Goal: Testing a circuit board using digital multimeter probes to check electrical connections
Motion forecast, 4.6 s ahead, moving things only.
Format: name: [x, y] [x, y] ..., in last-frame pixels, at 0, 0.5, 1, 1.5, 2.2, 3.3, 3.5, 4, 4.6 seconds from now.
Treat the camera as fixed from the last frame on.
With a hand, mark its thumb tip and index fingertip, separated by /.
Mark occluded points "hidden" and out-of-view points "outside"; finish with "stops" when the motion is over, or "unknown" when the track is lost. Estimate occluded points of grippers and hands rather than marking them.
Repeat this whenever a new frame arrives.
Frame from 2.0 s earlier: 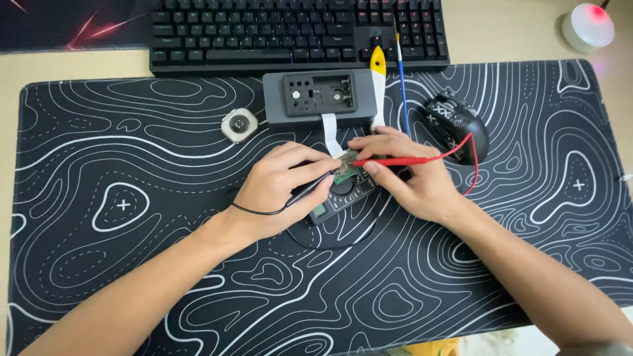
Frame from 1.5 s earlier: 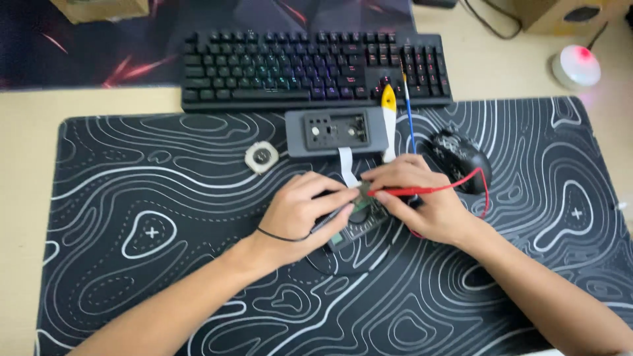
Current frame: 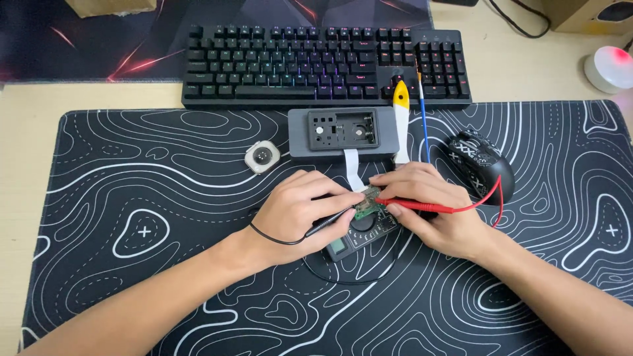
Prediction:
left hand: [353, 210]/[361, 202] [354, 209]/[363, 201] [356, 214]/[363, 204] [352, 215]/[362, 205] [345, 212]/[350, 187] [345, 217]/[348, 208] [350, 219]/[353, 208] [353, 220]/[356, 209] [355, 215]/[360, 208]

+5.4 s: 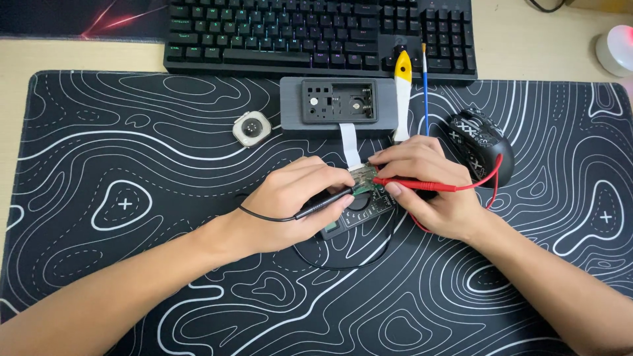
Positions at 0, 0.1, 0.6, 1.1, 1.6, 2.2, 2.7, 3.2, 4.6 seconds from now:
black multimeter probe: [324, 204] [325, 203] [319, 195] [325, 193] [329, 192] [330, 192] [328, 191] [329, 191] [327, 184]
left hand: [348, 196]/[355, 187] [347, 196]/[355, 187] [345, 188]/[352, 183] [348, 189]/[356, 185] [349, 188]/[358, 181] [350, 190]/[357, 183] [350, 187]/[356, 183] [350, 187]/[359, 180] [348, 179]/[354, 174]

